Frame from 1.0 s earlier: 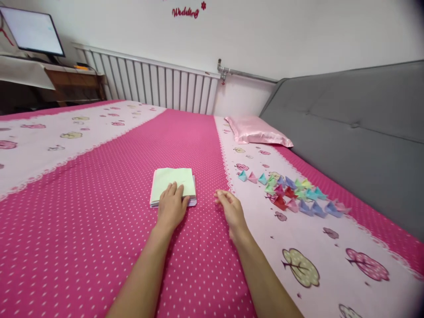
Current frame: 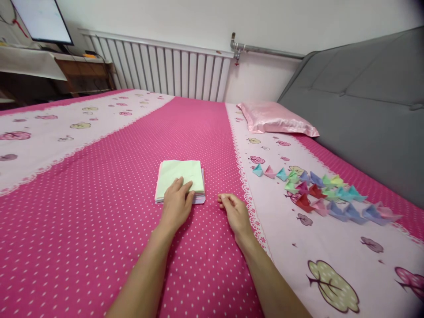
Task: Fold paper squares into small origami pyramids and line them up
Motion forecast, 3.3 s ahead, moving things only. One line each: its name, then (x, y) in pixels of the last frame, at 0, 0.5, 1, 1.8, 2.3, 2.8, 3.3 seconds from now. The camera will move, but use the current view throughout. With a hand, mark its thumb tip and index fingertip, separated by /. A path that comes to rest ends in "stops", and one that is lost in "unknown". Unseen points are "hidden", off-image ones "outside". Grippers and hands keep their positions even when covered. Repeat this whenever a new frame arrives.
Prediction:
right hand: (223, 194)/(218, 196) (224, 194)/(219, 196) (224, 193)/(218, 196) (204, 209)/(203, 191) (202, 209)/(202, 191) unknown

